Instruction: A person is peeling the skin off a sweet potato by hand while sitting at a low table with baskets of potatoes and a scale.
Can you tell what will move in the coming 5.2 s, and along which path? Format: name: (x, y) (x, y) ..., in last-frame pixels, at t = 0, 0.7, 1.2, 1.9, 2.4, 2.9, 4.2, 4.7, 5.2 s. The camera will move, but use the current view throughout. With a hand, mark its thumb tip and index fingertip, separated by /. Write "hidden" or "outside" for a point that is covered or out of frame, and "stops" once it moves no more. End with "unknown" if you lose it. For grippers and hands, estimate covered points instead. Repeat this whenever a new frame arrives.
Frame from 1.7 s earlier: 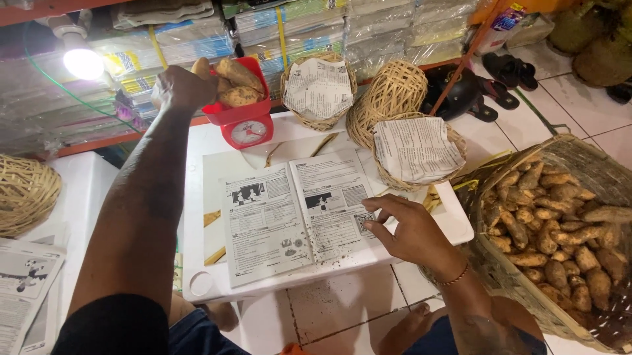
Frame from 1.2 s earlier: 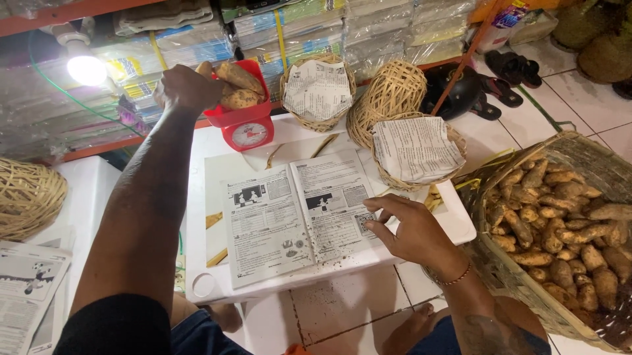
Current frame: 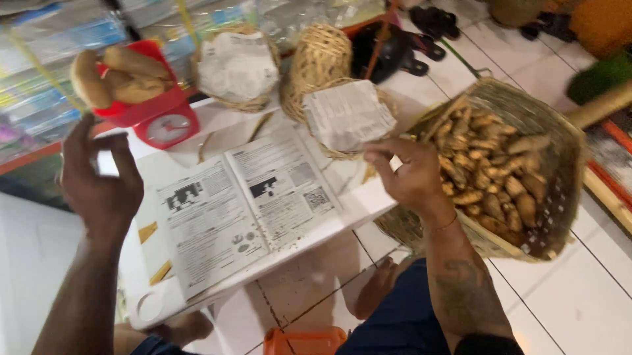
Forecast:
pale orange tapered sweet potato: hidden hidden hidden hidden hidden (522, 152) (270, 239) (286, 223) (291, 229)
left hand: (111, 138)/(88, 114) (265, 297)/(243, 272) (266, 293)/(255, 267) (289, 279)/(292, 255) (301, 284)/(300, 263) (278, 253)/(276, 235) (279, 262)/(270, 249) (295, 248)/(286, 233) (294, 247)/(289, 225)
right hand: (367, 154)/(363, 148) (409, 144)/(419, 153) (399, 161)/(382, 141) (473, 224)/(454, 218) (469, 214)/(474, 199) (542, 141)/(536, 140) (277, 213)/(263, 214) (293, 193)/(273, 196) (293, 201)/(280, 206)

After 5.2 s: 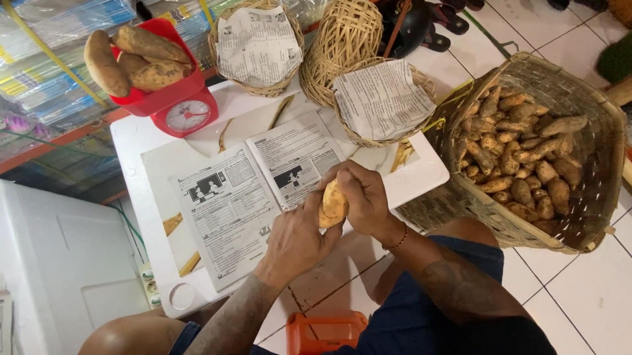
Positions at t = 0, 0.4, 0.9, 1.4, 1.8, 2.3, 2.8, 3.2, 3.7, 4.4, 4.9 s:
pale orange tapered sweet potato: (333, 203) (338, 211) (342, 228) (343, 228) (341, 215) (340, 211) (342, 212) (339, 209) (338, 210) (336, 223) (339, 232)
left hand: (336, 220)/(325, 199) (344, 228)/(328, 204) (357, 247)/(337, 218) (356, 253)/(349, 224) (327, 224)/(345, 197) (324, 218)/(341, 195) (350, 238)/(345, 208) (325, 222)/(342, 204) (315, 215)/(331, 193) (319, 210)/(348, 229) (322, 213)/(347, 241)
right hand: (338, 174)/(320, 181) (343, 184)/(328, 187) (348, 200)/(328, 197) (362, 188)/(342, 185) (337, 230)/(334, 188) (328, 223)/(332, 181) (335, 214)/(336, 175) (336, 212)/(336, 173) (326, 222)/(338, 179) (351, 202)/(340, 190) (355, 200)/(344, 206)

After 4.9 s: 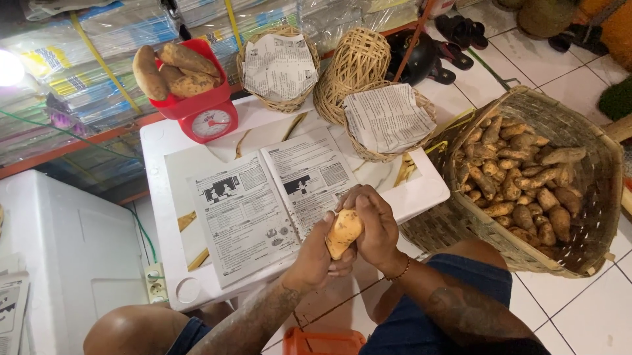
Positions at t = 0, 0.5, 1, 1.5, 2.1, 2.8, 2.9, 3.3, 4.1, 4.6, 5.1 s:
pale orange tapered sweet potato: (343, 232) (345, 223) (343, 232) (338, 225) (339, 226) (336, 224) (339, 224) (341, 222) (340, 221) stops
left hand: (328, 215)/(349, 243) (322, 210)/(352, 221) (325, 212)/(351, 244) (321, 210)/(348, 234) (329, 208)/(346, 241) (325, 202)/(350, 232) (327, 202)/(351, 234) (328, 207)/(356, 232) (328, 199)/(350, 227) (326, 199)/(348, 229) (327, 196)/(343, 232)
right hand: (359, 200)/(349, 206) (345, 210)/(347, 203) (348, 204)/(336, 209) (343, 214)/(331, 205) (353, 192)/(330, 201) (354, 201)/(327, 194) (342, 219)/(329, 196) (345, 208)/(329, 193) (349, 194)/(330, 188) (343, 206)/(325, 186) (338, 210)/(328, 182)

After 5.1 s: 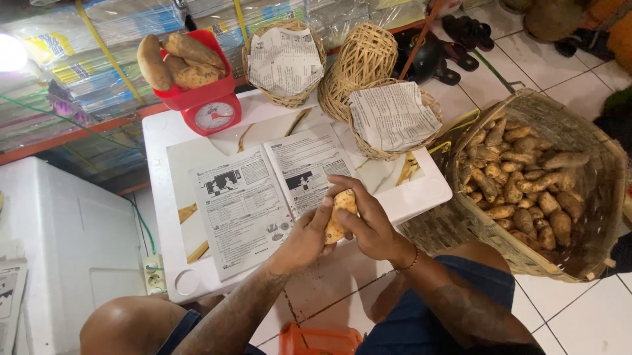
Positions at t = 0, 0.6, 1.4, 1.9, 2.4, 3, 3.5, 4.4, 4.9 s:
pale orange tapered sweet potato: (340, 215) (340, 218) (345, 221) (348, 216) (350, 215) (351, 207) (347, 218) (349, 215) (344, 234)
left hand: (330, 194)/(344, 230) (328, 194)/(348, 230) (333, 198)/(355, 232) (351, 221)/(357, 216) (352, 228)/(359, 212) (356, 220)/(357, 221) (360, 219)/(357, 232) (352, 216)/(358, 228) (368, 256)/(354, 242)
right hand: (341, 208)/(331, 180) (346, 203)/(331, 182) (358, 187)/(333, 193) (367, 185)/(333, 182) (369, 179)/(336, 186) (368, 185)/(344, 192) (365, 190)/(348, 201) (354, 195)/(341, 196) (344, 206)/(330, 218)

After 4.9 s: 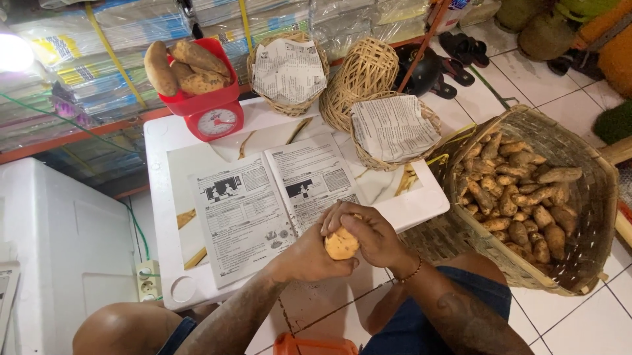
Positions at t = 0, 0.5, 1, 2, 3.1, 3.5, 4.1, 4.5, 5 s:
pale orange tapered sweet potato: (342, 243) (338, 234) (341, 218) (346, 232) (346, 231) (339, 221) (337, 214) (336, 214) (338, 218)
left hand: (365, 265)/(351, 251) (351, 267)/(343, 252) (357, 240)/(350, 232) (326, 210)/(352, 251) (359, 233)/(361, 228) (331, 208)/(354, 210) (333, 210)/(346, 197) (324, 204)/(349, 200) (316, 199)/(349, 230)
right hand: (342, 215)/(329, 226) (344, 224)/(329, 215) (362, 200)/(337, 188) (366, 198)/(339, 197) (361, 195)/(342, 211) (354, 207)/(338, 190) (348, 213)/(335, 180) (346, 206)/(339, 169) (338, 214)/(340, 196)

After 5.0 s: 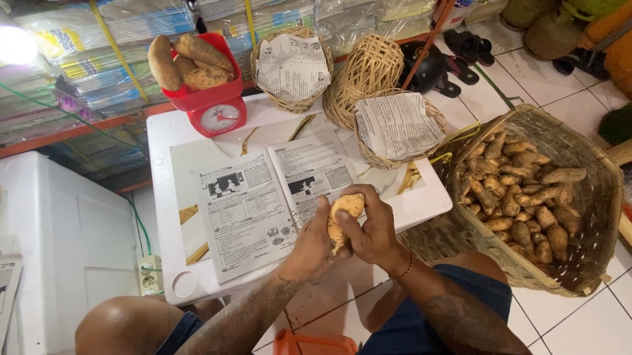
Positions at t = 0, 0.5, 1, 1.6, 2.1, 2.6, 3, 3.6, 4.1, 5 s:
left hand: (320, 197)/(353, 228) (336, 197)/(352, 217) (333, 195)/(349, 223) (333, 193)/(348, 225) (328, 192)/(346, 220) (327, 189)/(348, 215) (332, 193)/(349, 222) (338, 196)/(346, 232) (354, 223)/(357, 238) (334, 198)/(349, 230)
right hand: (342, 213)/(344, 195) (345, 210)/(344, 195) (361, 200)/(343, 191) (342, 213)/(341, 185) (348, 204)/(339, 185) (352, 200)/(340, 178) (356, 198)/(341, 186) (340, 208)/(337, 191) (353, 201)/(335, 197) (358, 194)/(340, 192)

